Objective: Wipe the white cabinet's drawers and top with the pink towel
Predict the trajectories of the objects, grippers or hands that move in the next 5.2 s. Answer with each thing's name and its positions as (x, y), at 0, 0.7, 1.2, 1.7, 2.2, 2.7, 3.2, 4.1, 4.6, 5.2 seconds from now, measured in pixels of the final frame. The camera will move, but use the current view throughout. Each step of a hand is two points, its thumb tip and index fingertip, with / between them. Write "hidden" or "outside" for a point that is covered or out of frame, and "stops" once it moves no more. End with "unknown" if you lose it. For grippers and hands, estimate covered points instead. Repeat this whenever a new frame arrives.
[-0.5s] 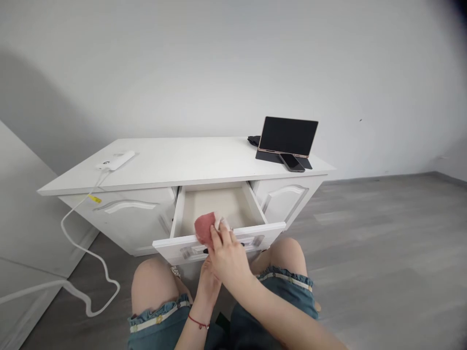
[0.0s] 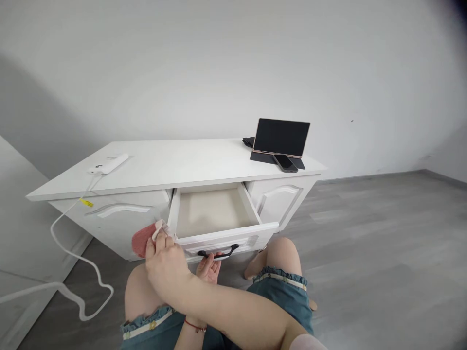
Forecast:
pink towel: (147, 239) (250, 220) (271, 220) (258, 242) (253, 245) (215, 256) (175, 267) (221, 253) (232, 254) (232, 237)
right hand: (153, 255)/(153, 237) (262, 230)/(255, 220) (277, 230)/(276, 217) (260, 250)/(260, 244) (251, 255)/(251, 246) unknown

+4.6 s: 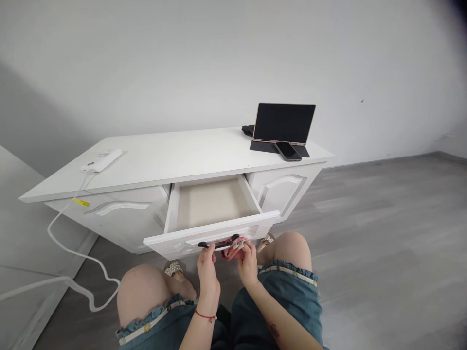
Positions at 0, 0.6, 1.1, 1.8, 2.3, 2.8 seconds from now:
pink towel: (233, 248) (232, 232) (234, 228) (258, 234) (257, 225) (267, 214)
white drawer with black handle: (215, 235) (214, 236) (213, 237) (212, 219) (210, 195) (210, 193)
left hand: (212, 244)/(211, 255) (213, 245)/(212, 246) (212, 245)/(212, 246) (211, 224)/(211, 226) (209, 199)/(208, 204) (209, 192)/(207, 198)
right hand: (244, 255)/(240, 243) (234, 243)/(224, 238) (244, 238)/(236, 229) (257, 232)/(261, 229) (260, 224)/(259, 223) (270, 215)/(271, 217)

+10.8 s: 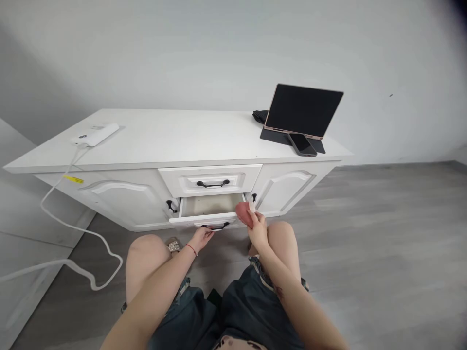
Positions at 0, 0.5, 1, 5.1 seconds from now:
pink towel: (244, 214) (202, 214) (203, 220) (250, 247)
white drawer with black handle: (213, 222) (214, 219) (214, 218) (213, 206)
left hand: (212, 233)/(210, 224) (213, 232)/(210, 224) (216, 235)/(212, 223) (237, 246)/(243, 237)
right hand: (251, 226)/(248, 210) (210, 225)/(202, 214) (211, 227)/(207, 226) (256, 263)/(249, 242)

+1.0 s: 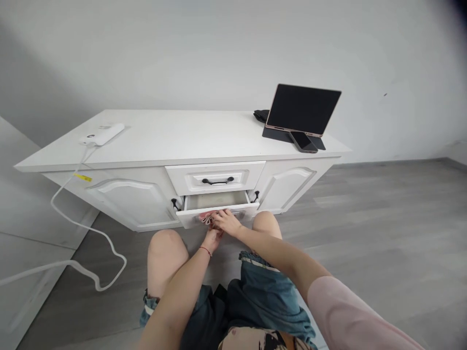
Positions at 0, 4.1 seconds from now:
pink towel: (208, 217) (259, 237)
white drawer with black handle: (218, 215) (223, 199)
left hand: (221, 231)/(216, 220) (248, 235)/(253, 227)
right hand: (216, 223)/(212, 222) (265, 252)/(257, 233)

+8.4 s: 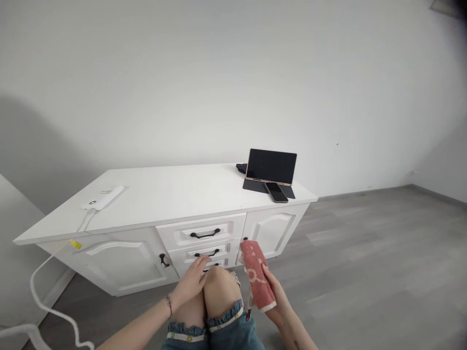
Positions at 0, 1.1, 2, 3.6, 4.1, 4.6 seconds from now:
pink towel: (257, 275) (265, 273) (200, 251) hidden (192, 244) hidden
white drawer with black handle: (204, 231) (205, 254) (205, 291) stops
right hand: (258, 264)/(253, 269) (268, 266)/(264, 267) (205, 248)/(200, 245) unknown

